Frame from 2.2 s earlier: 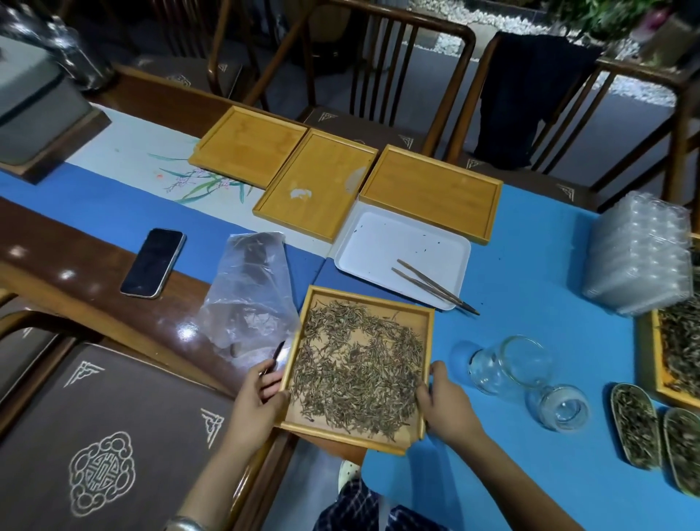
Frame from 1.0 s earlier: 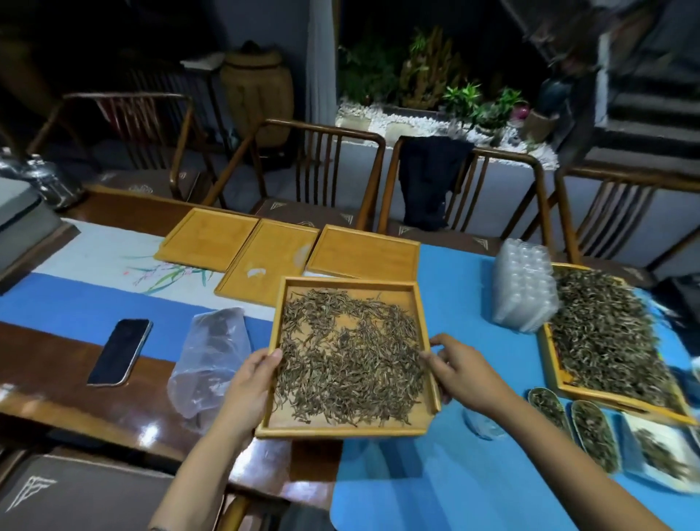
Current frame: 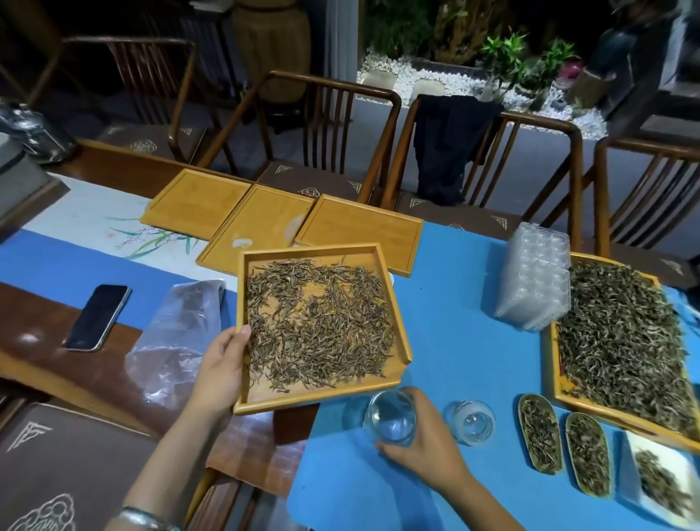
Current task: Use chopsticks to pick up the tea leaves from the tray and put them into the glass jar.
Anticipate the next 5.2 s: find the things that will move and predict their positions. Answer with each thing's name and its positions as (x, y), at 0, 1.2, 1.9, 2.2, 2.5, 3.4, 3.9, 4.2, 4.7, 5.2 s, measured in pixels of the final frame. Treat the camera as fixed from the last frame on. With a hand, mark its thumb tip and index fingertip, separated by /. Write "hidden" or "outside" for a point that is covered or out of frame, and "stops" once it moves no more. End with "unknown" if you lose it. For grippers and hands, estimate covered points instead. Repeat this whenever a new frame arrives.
square wooden tea tray: (320, 326) (249, 342) (325, 351) (324, 356) (315, 352) stops
wooden chopstick-like tongs: hidden (368, 304) (421, 391) (407, 399) (413, 398) (425, 423) (395, 415) (411, 420) (402, 361) (395, 381)
bunch of dried tea leaves: (318, 324) (248, 339) (323, 351) (323, 356) (313, 351) stops
left hand: (247, 324)/(257, 327) (169, 365)/(186, 364) (253, 357)/(264, 362) (254, 365)/(265, 374) (246, 362)/(254, 369) (240, 358)/(247, 354) (242, 360)/(248, 355) (239, 358)/(245, 353) (242, 358)/(249, 355) (244, 359)/(253, 358)
right hand: (376, 448)/(393, 394) (360, 304)/(367, 302) (429, 412)/(428, 394) (411, 411)/(408, 387) (420, 415)/(418, 395) (434, 437)/(430, 415) (411, 433)/(405, 413) (429, 430)/(424, 412) (408, 371)/(411, 357) (402, 391)/(409, 384)

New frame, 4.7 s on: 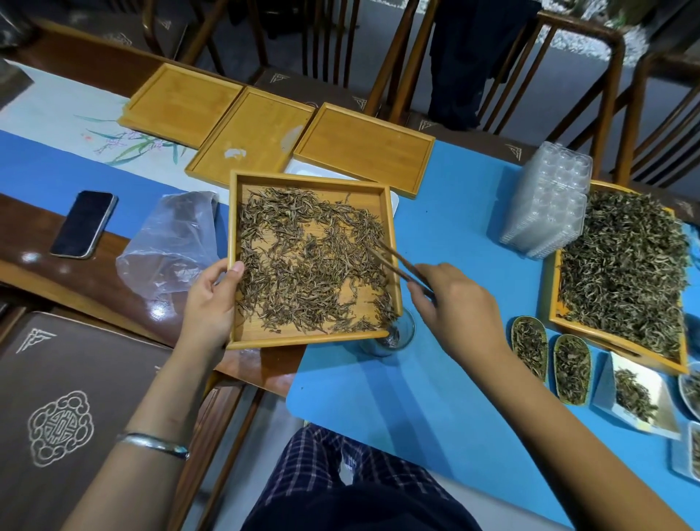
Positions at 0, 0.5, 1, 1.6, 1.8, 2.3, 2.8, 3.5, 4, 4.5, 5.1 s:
wooden chopstick-like tongs: (407, 270) (398, 292) (410, 327) (327, 297) (329, 300) (379, 318) (413, 327) (394, 326) (418, 332) (401, 315) (410, 319)
right hand: (413, 280)/(416, 268) (404, 301)/(411, 296) (420, 340)/(420, 327) (337, 308)/(338, 289) (339, 310)/(336, 288) (389, 335)/(387, 313) (421, 341)/(416, 322) (404, 338)/(398, 317) (430, 343)/(422, 326) (412, 328)/(409, 313) (419, 334)/(414, 318)

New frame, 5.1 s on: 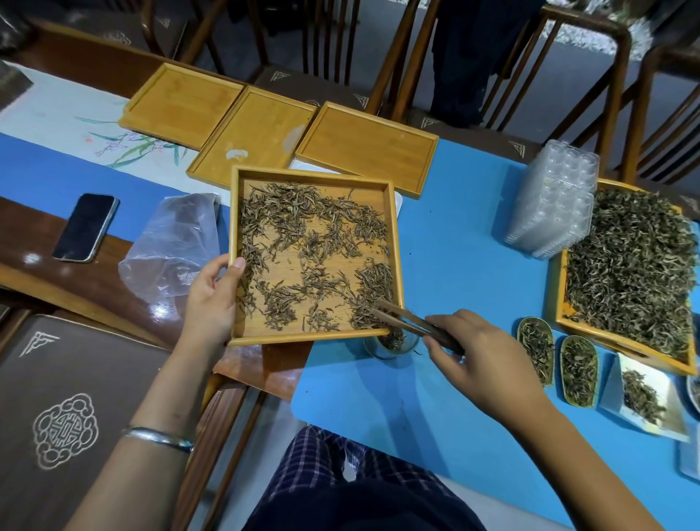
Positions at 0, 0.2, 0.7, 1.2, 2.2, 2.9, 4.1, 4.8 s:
wooden chopstick-like tongs: (417, 324) (386, 326) (409, 327) (405, 259) (398, 289) (422, 326) (424, 327) (430, 333)
left hand: (239, 258)/(246, 259) (239, 259)/(247, 259) (240, 260)/(247, 259) (240, 259)/(249, 258) (237, 259)/(243, 257) (226, 256)/(233, 255) (234, 254)/(240, 253) (233, 253)/(242, 251)
right hand: (426, 340)/(420, 323) (396, 335)/(390, 314) (431, 349)/(431, 332) (409, 271)/(413, 263) (408, 302)/(410, 293) (426, 340)/(426, 324) (431, 345)/(430, 327) (440, 354)/(437, 337)

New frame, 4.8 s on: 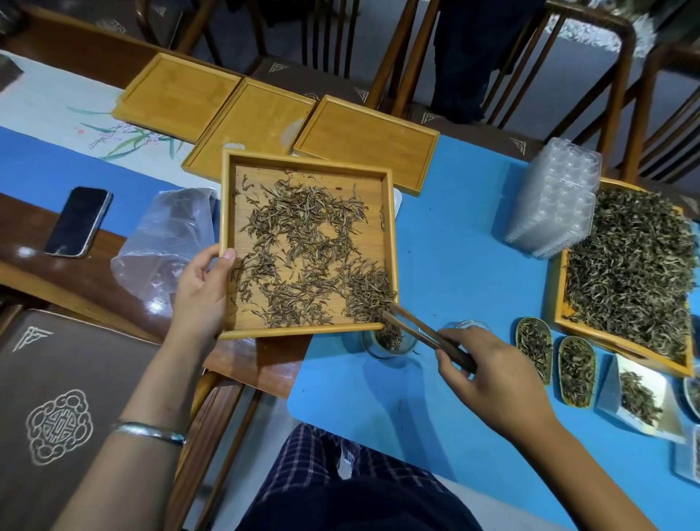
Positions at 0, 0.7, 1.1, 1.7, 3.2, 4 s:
wooden chopstick-like tongs: (429, 334) (427, 331) (406, 322) (399, 302) (403, 305) (413, 323)
bunch of dried tea leaves: (311, 256) (311, 254) (318, 266) (320, 271) (319, 276) (323, 279)
right hand: (438, 356)/(436, 338) (436, 351)/(434, 338) (417, 338)/(414, 323) (409, 319)/(409, 305) (411, 319)/(412, 309) (420, 347)/(420, 324)

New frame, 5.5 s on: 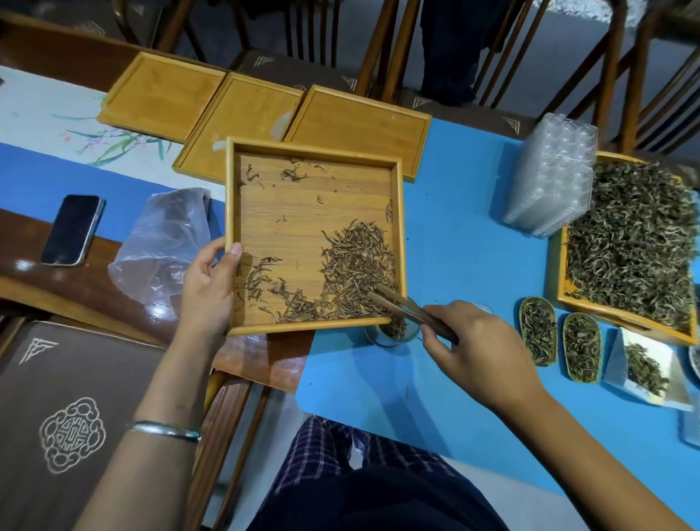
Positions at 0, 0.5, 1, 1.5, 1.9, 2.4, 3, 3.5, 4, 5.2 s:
wooden chopstick-like tongs: (412, 313) (411, 318) (434, 315) (399, 280) (414, 319) (407, 308) (278, 265) (314, 282) (334, 299) (307, 308)
bunch of dried tea leaves: (348, 276) (351, 278) (353, 279) (353, 279) (351, 289) (352, 290) (371, 272) (359, 271) stops
right hand: (425, 328)/(421, 321) (422, 336)/(418, 321) (442, 331)/(437, 318) (411, 297)/(414, 284) (425, 342)/(429, 324) (420, 335)/(420, 315) (300, 281)/(296, 260) (338, 303)/(335, 282) (355, 318)/(351, 296) (329, 315)/(320, 296)

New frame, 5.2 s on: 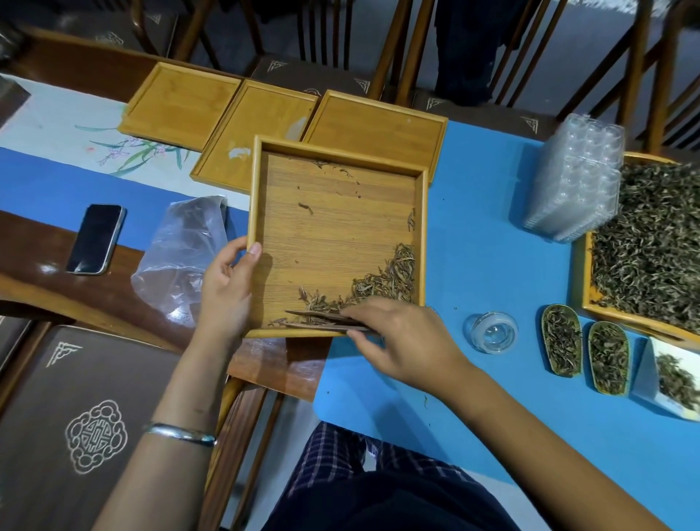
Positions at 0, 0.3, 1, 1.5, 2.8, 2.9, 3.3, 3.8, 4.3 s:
wooden chopstick-like tongs: (327, 321) (383, 322) (315, 319) (376, 317) (432, 317) (429, 315) (447, 336) (450, 318) (440, 331)
bunch of dried tea leaves: (382, 285) (386, 290) (398, 277) (394, 284) (400, 288) (400, 289) (401, 293) (404, 292) (407, 292)
right hand: (349, 328)/(339, 309) (406, 334)/(396, 315) (349, 326)/(338, 308) (407, 323)/(398, 303) (462, 328)/(454, 313) (457, 330)/(452, 312) (472, 354)/(468, 334) (468, 339)/(461, 316) (456, 352)/(454, 330)

